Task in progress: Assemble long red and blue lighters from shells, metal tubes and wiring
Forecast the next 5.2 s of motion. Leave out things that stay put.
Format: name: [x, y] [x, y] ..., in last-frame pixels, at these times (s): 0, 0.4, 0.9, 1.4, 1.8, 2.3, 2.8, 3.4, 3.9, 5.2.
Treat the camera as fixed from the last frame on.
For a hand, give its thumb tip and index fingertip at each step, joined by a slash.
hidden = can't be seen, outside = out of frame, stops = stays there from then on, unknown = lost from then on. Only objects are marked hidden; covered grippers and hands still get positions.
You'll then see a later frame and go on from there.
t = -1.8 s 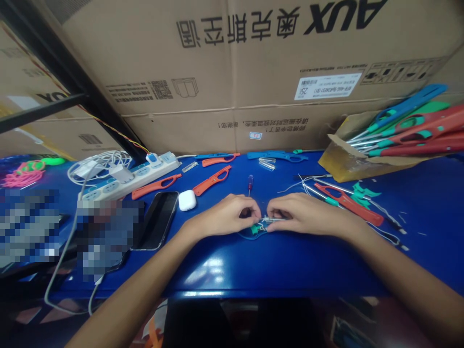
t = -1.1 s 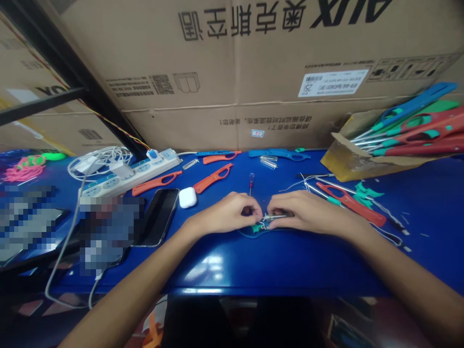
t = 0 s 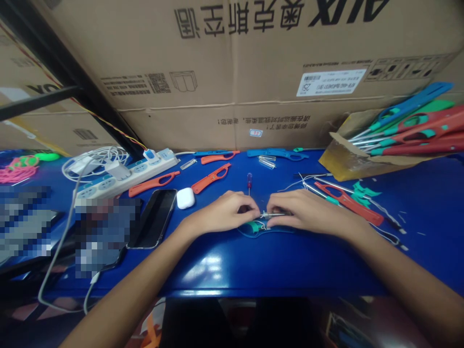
left hand: [259, 214]/[261, 220] [261, 215]/[263, 220] [257, 213]/[259, 216] [229, 228]/[232, 219] [234, 229]/[238, 226] [236, 231]/[241, 227] [235, 232]/[241, 224] [235, 233]/[244, 228] stops
right hand: [266, 225]/[273, 218] [267, 223]/[274, 219] [266, 224]/[272, 219] [266, 226]/[273, 222] [268, 230]/[274, 226] [272, 232]/[277, 227] [279, 235]/[274, 227] [285, 233]/[273, 227] [286, 234]/[271, 226] [294, 230]/[268, 230]

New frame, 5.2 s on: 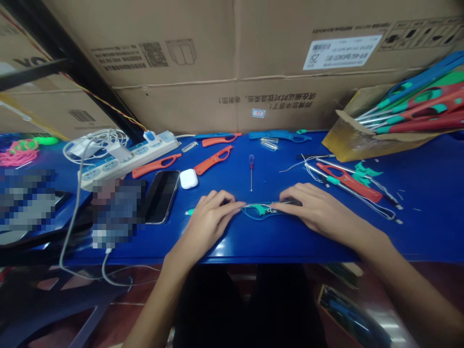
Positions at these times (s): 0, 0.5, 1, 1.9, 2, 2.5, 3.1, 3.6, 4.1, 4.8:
blue lighter body with metal tube and wiring: [265, 210] [265, 210] [267, 210] [267, 210] [268, 210] [268, 209] [275, 212] stops
left hand: [238, 210]/[247, 205] [238, 210]/[248, 205] [239, 210]/[247, 204] [239, 211]/[247, 205] [239, 210]/[247, 205] [239, 211]/[246, 205] [267, 221]/[272, 212] [265, 220]/[270, 212] [265, 222]/[268, 216] [265, 223]/[272, 211]
right hand: [294, 206]/[270, 207] [293, 207]/[269, 207] [287, 210]/[273, 203] [288, 210]/[274, 204] [288, 209]/[274, 203] [285, 210]/[271, 207] stops

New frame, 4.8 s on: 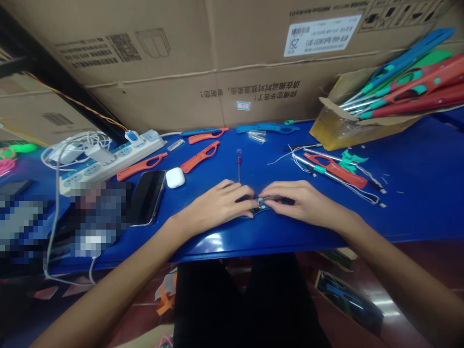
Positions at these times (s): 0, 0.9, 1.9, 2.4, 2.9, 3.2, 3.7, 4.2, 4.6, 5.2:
left hand: [252, 217]/[259, 204] [253, 209]/[256, 207] [256, 215]/[257, 206] [257, 214]/[256, 206] [255, 212]/[255, 204] [255, 211]/[255, 204] [254, 210]/[255, 204] [246, 210]/[243, 195] [245, 211]/[241, 206] [244, 210]/[245, 203]
right hand: [269, 204]/[258, 203] [267, 203]/[258, 200] [266, 202]/[258, 200] [269, 206]/[258, 204] [270, 203]/[259, 203] [271, 203]/[258, 203] [274, 202]/[263, 201] [266, 211]/[255, 197] [262, 213]/[249, 205] [262, 212]/[248, 204]

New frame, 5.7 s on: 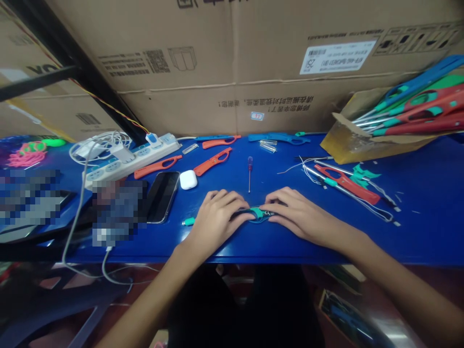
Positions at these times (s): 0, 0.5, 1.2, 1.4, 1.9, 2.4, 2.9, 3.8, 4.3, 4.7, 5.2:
blue lighter cover shell: [286, 138] [286, 138] [286, 138] [286, 138] [286, 138] [286, 138] [286, 138] [298, 192] [265, 217] [264, 209] [271, 210]
left hand: [256, 216]/[249, 212] [252, 213]/[247, 213] [254, 211]/[247, 213] [248, 214]/[243, 210] [238, 214]/[240, 214] [237, 214]/[239, 213] [237, 214]/[235, 201] [242, 228]/[243, 199] [233, 218]/[240, 210] [231, 211]/[235, 203] [238, 214]/[242, 209]
right hand: [272, 220]/[259, 212] [269, 226]/[260, 213] [264, 224]/[260, 213] [263, 225]/[260, 214] [264, 226]/[260, 215] [267, 224]/[262, 212] [280, 169]/[276, 157] [280, 198]/[318, 159] [288, 219]/[294, 218] [285, 216]/[277, 200] [289, 213]/[280, 200]

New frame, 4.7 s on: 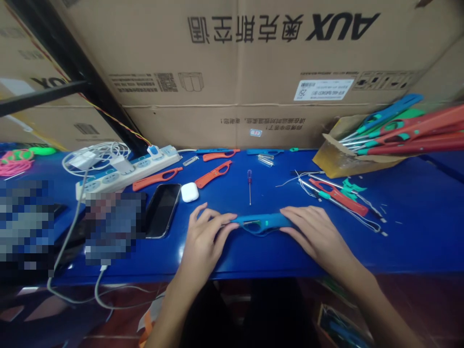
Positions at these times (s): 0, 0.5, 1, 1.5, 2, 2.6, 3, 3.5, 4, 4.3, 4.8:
blue lighter body with metal tube and wiring: [264, 226] [268, 226] [267, 227] [268, 227] [267, 227] [267, 229] [263, 230] [264, 213] [258, 186] [261, 185] [275, 174]
blue lighter cover shell: [267, 221] [273, 223] [271, 223] [271, 224] [271, 224] [270, 226] [265, 227] [265, 210] [260, 184] [263, 183] [278, 174]
small green collar: [191, 232] [193, 232] [193, 231] [193, 231] [194, 235] [194, 239] [194, 232] [186, 207] [196, 172] [195, 170] [219, 166]
left hand: [235, 224]/[239, 216] [242, 227]/[245, 221] [241, 228]/[245, 222] [241, 228]/[244, 224] [242, 229]/[245, 224] [245, 230]/[245, 228] [244, 230]/[243, 227] [246, 210]/[249, 205] [243, 183]/[249, 181] [244, 181]/[250, 177] [236, 173]/[232, 148]
right hand: [286, 228]/[279, 213] [290, 225]/[281, 213] [290, 228]/[281, 213] [289, 228]/[279, 213] [287, 228]/[279, 214] [285, 228]/[281, 215] [279, 230]/[274, 219] [273, 213]/[271, 207] [261, 188]/[265, 187] [264, 188]/[269, 187] [285, 180]/[290, 179]

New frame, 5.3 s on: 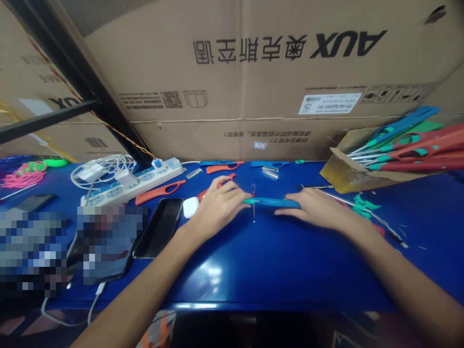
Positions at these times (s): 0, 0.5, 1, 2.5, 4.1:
blue lighter body with metal tube and wiring: [276, 204] [275, 204] [275, 212] [273, 200] [241, 199]
blue lighter cover shell: [278, 202] [277, 202] [277, 211] [275, 199] [240, 203]
small green collar: [249, 201] [250, 200] [258, 207] [252, 196] [241, 167]
left hand: [249, 203]/[249, 196] [250, 205]/[251, 197] [257, 212]/[257, 202] [249, 200]/[252, 193] [244, 181]/[257, 198]
right hand: [278, 210]/[290, 209] [281, 207]/[279, 206] [270, 217]/[278, 216] [274, 212]/[275, 205] [342, 190]/[356, 202]

